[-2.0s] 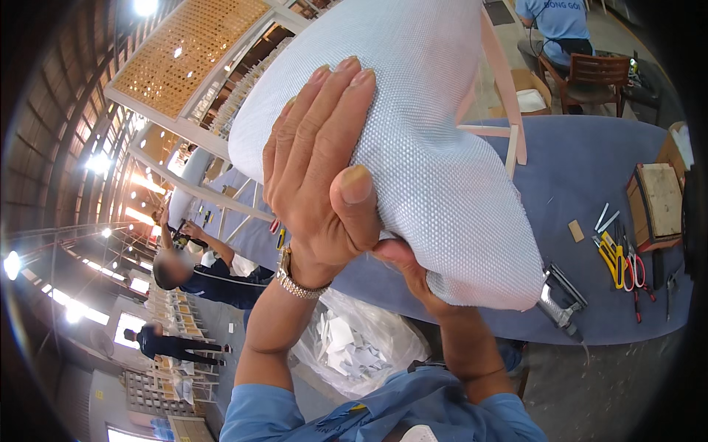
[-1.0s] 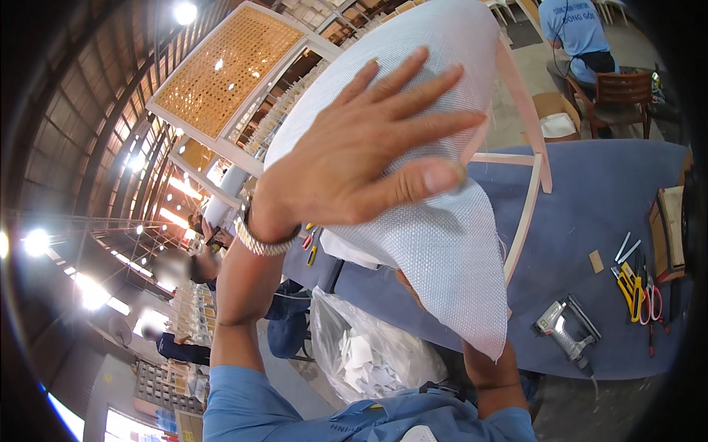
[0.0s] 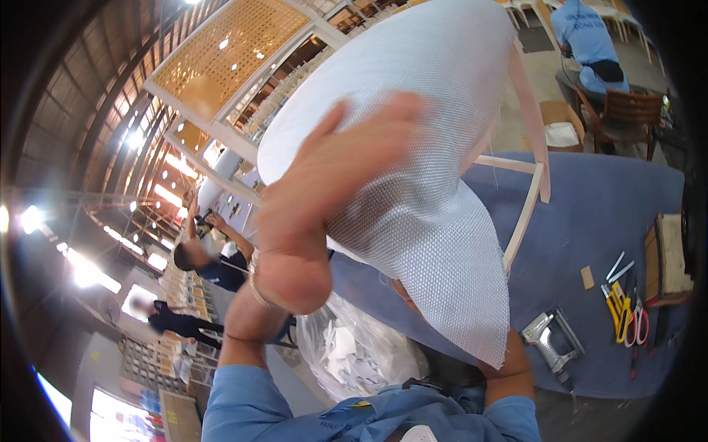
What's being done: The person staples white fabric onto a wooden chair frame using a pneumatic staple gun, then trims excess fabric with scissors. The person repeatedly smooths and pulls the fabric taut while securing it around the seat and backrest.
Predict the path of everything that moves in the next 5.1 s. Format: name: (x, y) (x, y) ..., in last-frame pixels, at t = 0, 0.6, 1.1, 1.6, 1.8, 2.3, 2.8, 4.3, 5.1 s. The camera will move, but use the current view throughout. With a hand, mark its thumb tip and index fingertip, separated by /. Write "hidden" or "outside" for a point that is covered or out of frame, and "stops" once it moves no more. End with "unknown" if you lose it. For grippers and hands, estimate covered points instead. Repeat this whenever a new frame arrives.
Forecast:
wooden chair with white fabric seat: (387, 138) (380, 139) (368, 146) (346, 168) (337, 176) (335, 181) (321, 180) (330, 173) (332, 169)
silver pneumatic staple gun: (552, 341) (552, 341) (552, 341) (544, 335) (543, 332) (617, 313) (446, 324) (472, 308) (475, 293)
left hand: (284, 300)/(358, 120) (394, 262)/(336, 229) (416, 232)/(314, 231) (427, 210)/(322, 222) (426, 216)/(323, 220) (437, 208)/(325, 216) (433, 210)/(320, 218) (446, 218)/(308, 222) (448, 222)/(322, 210)
right hand: (413, 274)/(422, 230) (424, 263)/(427, 222) (446, 240)/(450, 208) (546, 352)/(549, 330) (544, 350)/(547, 321) (586, 301)/(586, 256) (528, 226)/(471, 201) (532, 234)/(484, 208) (530, 210)/(485, 194)

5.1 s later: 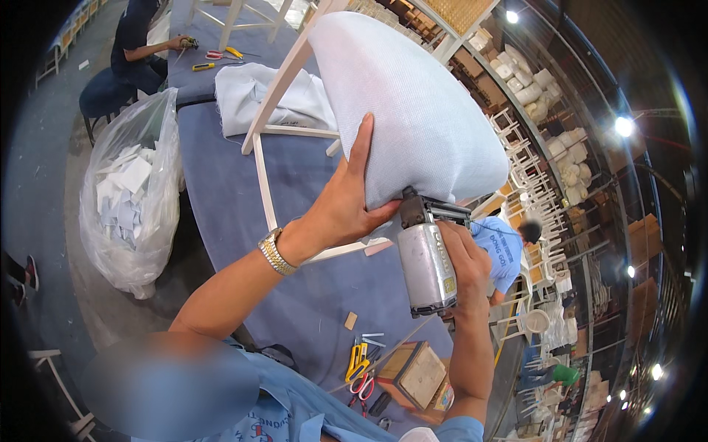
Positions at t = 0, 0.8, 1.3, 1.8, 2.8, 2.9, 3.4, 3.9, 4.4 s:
wooden chair with white fabric seat: (404, 116) (398, 122) (434, 157) (444, 173) (455, 163) (456, 164) (464, 170) (452, 176) (460, 183)
silver pneumatic staple gun: (429, 256) (454, 287) (363, 362) (328, 331) (467, 338) (474, 337) (465, 306) (462, 303) (463, 300)
left hand: (390, 207)/(366, 114) (384, 220)/(363, 130) (426, 288)/(435, 214) (539, 184)/(545, 180) (458, 259)/(511, 269) (454, 250)/(512, 267) (450, 234)/(515, 266) (451, 231)/(513, 269) (446, 226)/(507, 271)
right hand: (433, 251)/(435, 224) (434, 298)/(453, 265) (336, 358)/(344, 349) (293, 322)/(312, 322) (409, 306)/(438, 319) (411, 305)/(442, 316) (397, 285)/(427, 291) (401, 281)/(426, 285) (396, 273)/(423, 276)

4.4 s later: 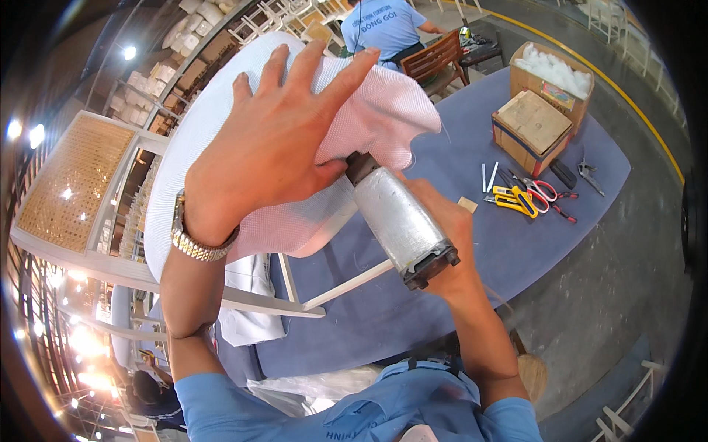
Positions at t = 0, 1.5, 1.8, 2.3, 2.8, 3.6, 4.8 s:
wooden chair with white fabric seat: (249, 160) (250, 140) (265, 93) (323, 75) (311, 82) (285, 91) (292, 79)
silver pneumatic staple gun: (400, 223) (504, 253) (512, 241) (519, 219) stops
red and white scissors: (534, 190) (534, 190) (534, 190) (533, 188) (531, 190) (476, 217) (433, 209)
yellow and black utility knife: (522, 200) (522, 200) (522, 200) (527, 175) (517, 152) stops
left hand: (320, 152)/(373, 52) (338, 157)/(356, 42) (365, 126)/(327, 36) (328, 134)/(288, 75) (347, 125)/(338, 54) (409, 134)/(408, 121) (428, 121)/(418, 109)
right hand: (387, 230)/(391, 187) (487, 266)/(491, 244) (489, 266)/(492, 242) (530, 207)/(531, 201) (538, 200)/(539, 187) (468, 236)/(455, 195) (428, 241)/(418, 195)

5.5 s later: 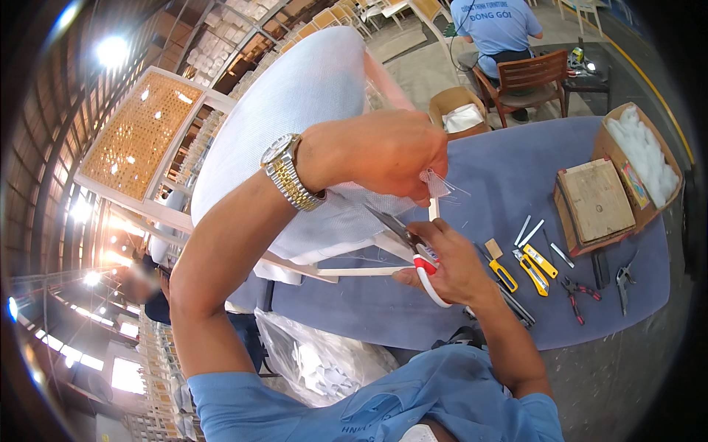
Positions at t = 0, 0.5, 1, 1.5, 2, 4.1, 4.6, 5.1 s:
wooden chair with white fabric seat: (288, 133) (288, 136) (283, 128) (285, 132) (286, 128) (256, 204) stops
red and white scissors: (417, 254) (416, 255) (403, 241) (407, 237) (403, 231) (399, 255) (388, 257) (399, 255)
left hand: (421, 199)/(423, 180) (424, 191)/(423, 173) (427, 199)/(417, 178) (436, 194)/(435, 177) (440, 188)/(441, 170) (296, 285)/(303, 278) (301, 281)/(300, 268) (305, 281)/(300, 266)
right hand: (394, 279)/(410, 230) (398, 278)/(412, 240) (383, 260)/(399, 215) (390, 252)/(403, 214) (387, 242)/(397, 214) (418, 297)/(390, 233) (397, 293)/(375, 240) (409, 293)/(388, 240)

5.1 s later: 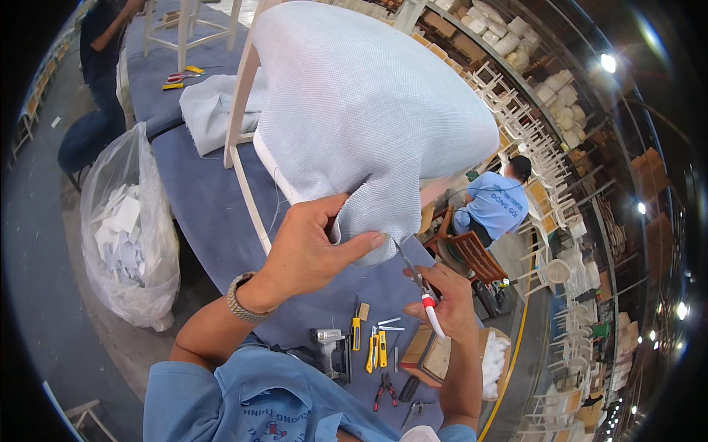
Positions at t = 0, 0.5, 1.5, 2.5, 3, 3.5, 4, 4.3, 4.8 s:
wooden chair with white fabric seat: (360, 105) (358, 105) (357, 105) (341, 106) (341, 106) (337, 102) (371, 99) (398, 102) (407, 108)
red and white scissors: (423, 290) (412, 282) (412, 269) (364, 328) (370, 349) stops
small white fabric scrap: hidden hidden (368, 232) (239, 321) (102, 225) hidden hidden hidden hidden
left hand: (376, 241)/(370, 219) (377, 244)/(371, 216) (381, 243)/(373, 233) (243, 312)/(239, 309) (114, 221)/(99, 227) (294, 79)/(310, 38) (343, 157)/(386, 108) (346, 174)/(420, 150) (335, 167)/(412, 152)
right hand: (397, 314)/(414, 270) (384, 304)/(403, 257) (380, 297)/(408, 252) (364, 334)/(369, 323) (386, 279)/(385, 271) (348, 244)/(339, 235) (342, 227)/(313, 221) (415, 250)/(378, 235) (370, 238)/(342, 219)

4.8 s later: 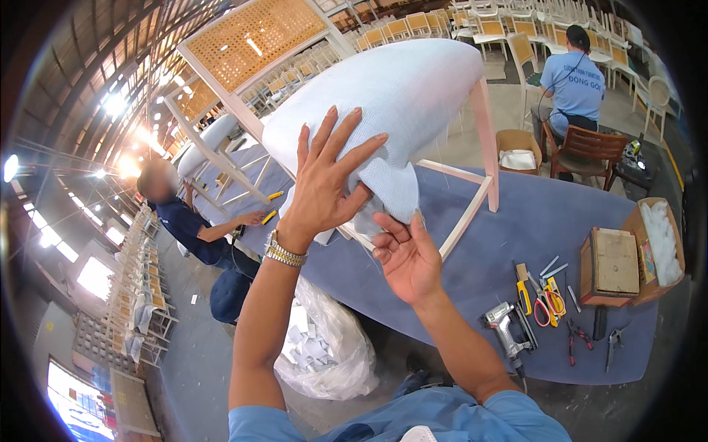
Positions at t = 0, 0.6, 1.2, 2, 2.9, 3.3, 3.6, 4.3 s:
wooden chair with white fabric seat: (365, 116) (363, 123) (359, 121) (324, 130) (305, 135) (286, 157) (291, 160) (297, 167)
left hand: (357, 189)/(382, 140) (365, 190)/(371, 136) (359, 193)/(349, 142) (328, 197)/(276, 176) (331, 200)/(281, 182) (337, 203)/(290, 183) (330, 198)/(291, 190) (343, 205)/(334, 219)
right hand: (428, 211)/(392, 215) (415, 190)/(386, 231) (392, 206)/(373, 239) (337, 210)/(326, 232) (312, 94)/(316, 86) (295, 193)/(284, 148) (331, 197)/(285, 159) (329, 199)/(280, 163)

